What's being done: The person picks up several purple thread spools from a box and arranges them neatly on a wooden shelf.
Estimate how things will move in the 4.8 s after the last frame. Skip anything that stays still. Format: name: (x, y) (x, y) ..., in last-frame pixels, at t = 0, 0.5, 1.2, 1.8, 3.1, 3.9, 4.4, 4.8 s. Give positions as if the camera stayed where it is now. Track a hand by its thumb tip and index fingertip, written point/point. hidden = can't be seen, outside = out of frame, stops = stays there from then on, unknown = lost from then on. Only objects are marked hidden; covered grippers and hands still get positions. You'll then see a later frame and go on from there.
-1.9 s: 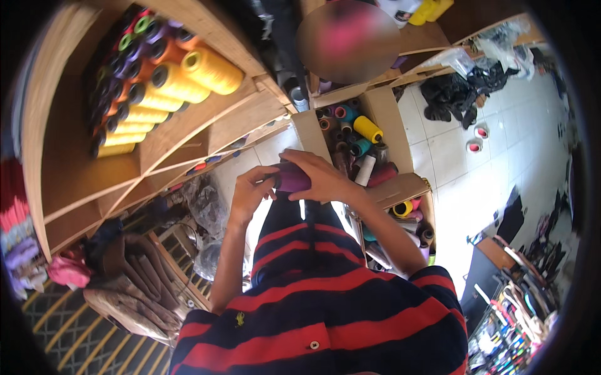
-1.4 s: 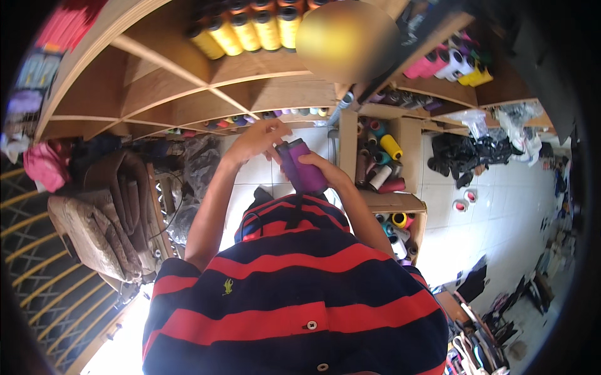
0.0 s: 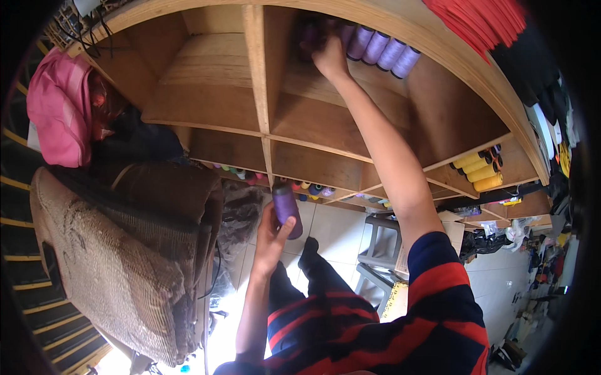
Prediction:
dark purple thread spool: (286, 211) (266, 230) (284, 183) (337, 50) (344, 41) hidden hidden hidden
left hand: (292, 219)/(282, 202) (275, 238)/(267, 220) (273, 188)/(276, 168) (311, 145)/(312, 123) (308, 148)/(311, 127) (357, 212)/(356, 200) (436, 234)/(436, 232) (424, 227)/(425, 223)
right hand: (300, 44)/(318, 22) (300, 41)/(318, 21) (299, 129)/(299, 124) (326, 54)/(342, 52) (327, 68)/(345, 64) (435, 293)/(434, 289) (451, 302)/(452, 298) (452, 289)/(451, 287)

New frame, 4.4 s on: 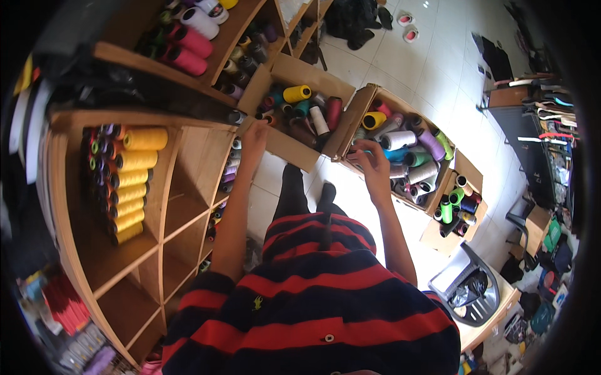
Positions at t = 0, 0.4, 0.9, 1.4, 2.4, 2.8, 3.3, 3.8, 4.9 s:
dark purple thread spool: hidden hidden hidden hidden (288, 121) (310, 125) (320, 139) (318, 144) (332, 141)
left hand: (264, 129)/(265, 124) (274, 110)/(271, 104) (275, 101)/(277, 92) (278, 100)/(280, 94) (277, 101)/(277, 93) (273, 110)/(274, 111) (275, 111)/(276, 114) (285, 129)/(286, 123) (262, 104)/(265, 91)
right hand: (358, 152)/(357, 143) (341, 141)/(340, 135) (331, 140)/(332, 135) (332, 150)/(332, 145) (290, 127)/(299, 116) (317, 128)/(311, 122) (326, 141)/(322, 135) (322, 148)/(323, 141) (340, 136)/(326, 136)

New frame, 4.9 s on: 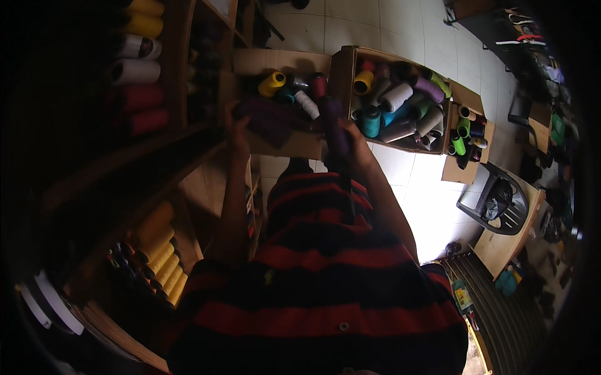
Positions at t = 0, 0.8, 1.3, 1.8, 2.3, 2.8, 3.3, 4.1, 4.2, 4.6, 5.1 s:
dark purple thread spool: (333, 127) (367, 176) (350, 240) (331, 321) (328, 333) (284, 337) (169, 315) (163, 311) (168, 316) stops
large violet thread spool: (264, 128) (326, 208) (321, 293) (324, 331) (330, 338) (315, 343) (292, 324) (287, 323) (281, 325) (277, 322) (272, 344)
magenta-purple thread spool: (269, 112) (364, 208) (340, 307) (330, 347) (332, 354) (314, 359) (282, 333) (275, 330) (271, 335) (267, 333) (269, 347)
left hand: (245, 117)/(241, 100) (309, 190)/(320, 158) (295, 309)/(288, 270) (306, 342)/(298, 326) (316, 348)/(306, 339) (302, 352)/(290, 343) (279, 330)/(268, 316) (274, 328)/(262, 312) (268, 332)/(255, 317) (261, 332)/(252, 315) (263, 343)/(257, 345)
right hand: (341, 121)/(324, 122) (374, 166)/(343, 171) (350, 242)/(323, 229) (331, 327)/(314, 319) (328, 338)/(318, 327) (282, 341)/(268, 334) (174, 319)/(161, 314) (167, 310)/(155, 306) (213, 323)/(206, 317) (274, 320)/(260, 310) (274, 329)/(257, 323)

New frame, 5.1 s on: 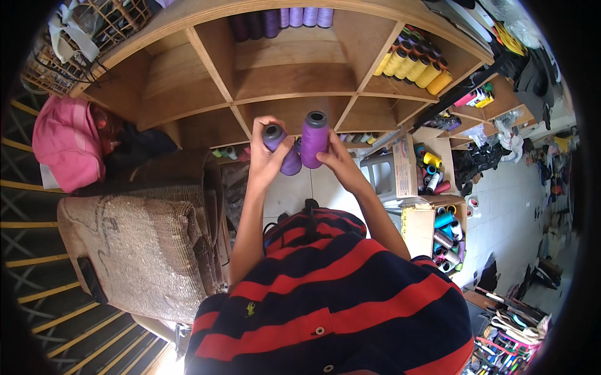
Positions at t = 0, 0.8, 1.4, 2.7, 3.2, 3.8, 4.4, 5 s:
large violet thread spool: (283, 150) (303, 37) (265, 29) (288, 24) (288, 24) (288, 24) hidden hidden
magenta-purple thread spool: (314, 141) (355, 122) (357, 133) (303, 24) (307, 22) (307, 22) hidden hidden
left hand: (291, 134)/(282, 124) (309, 32)/(296, 17) (281, 17)/(272, 0) (287, 69)/(282, 62) (288, 70)/(281, 57) (276, 75)/(270, 63) (389, 175)/(391, 167) (410, 192)/(418, 178)
right hand: (316, 154)/(313, 133) (343, 136)/(346, 118) (345, 147)/(349, 131) (301, 26)/(311, 15) (299, 33)/(313, 21) (389, 218)/(389, 213) (420, 238)/(420, 235) (421, 194)/(430, 194)

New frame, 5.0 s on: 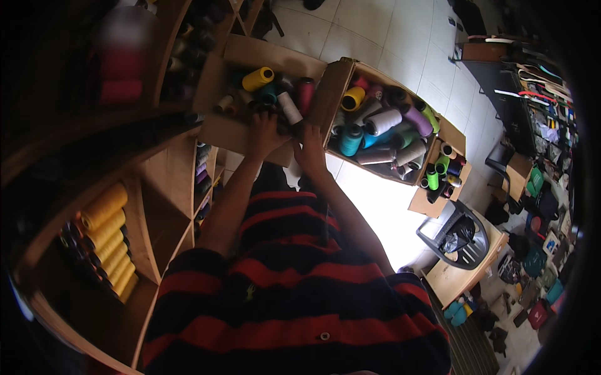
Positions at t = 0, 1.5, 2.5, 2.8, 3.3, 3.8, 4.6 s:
slim lilac thread spool: hidden hidden (240, 112) (246, 112) (237, 129) (247, 215) (251, 264)
left hand: (288, 135)/(276, 110) (251, 128)/(254, 123) (236, 110)/(226, 102) (235, 106)/(229, 101) (230, 137)/(225, 137) (246, 224)/(243, 221) (237, 272)/(229, 265)
right hand: (296, 140)/(304, 123) (290, 122)/(301, 114) (280, 135)/(289, 124) (279, 133)/(284, 118) (277, 156)/(274, 152) outside (296, 272)/(292, 266)

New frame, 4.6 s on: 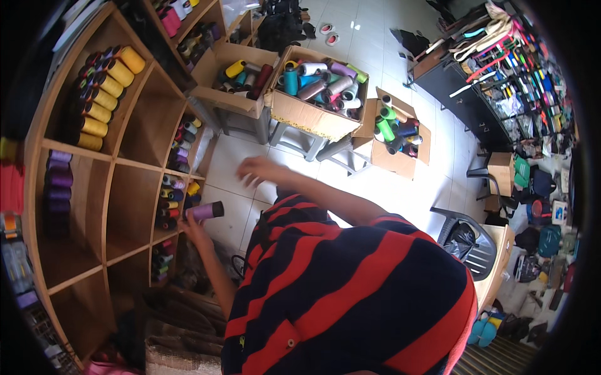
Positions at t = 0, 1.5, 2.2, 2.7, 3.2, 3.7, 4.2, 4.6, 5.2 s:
slim lilac thread spool: (205, 212) (233, 202) (223, 265) (186, 270) (75, 225) (56, 185) (55, 176) (57, 186) (61, 200)
large lilac thread spool: (343, 70) (280, 89) (75, 176) (66, 154) (67, 161) (65, 164) (69, 163) (77, 169) (76, 169)
left hand: (187, 210)/(183, 211) (212, 195)/(222, 191) (202, 273)/(205, 262) (171, 264)/(172, 262) (66, 208)/(60, 206) (55, 166)/(55, 167) (50, 158)/(50, 158) (49, 158)/(48, 158) (59, 184)/(52, 184)
right hand: (240, 170)/(238, 175) (280, 76)/(264, 88) (71, 183)/(71, 168) (66, 163)/(69, 152) (75, 166)/(75, 158) (73, 171)/(72, 159) (72, 173)/(74, 160) (82, 184)/(86, 171) (83, 183)/(87, 167)

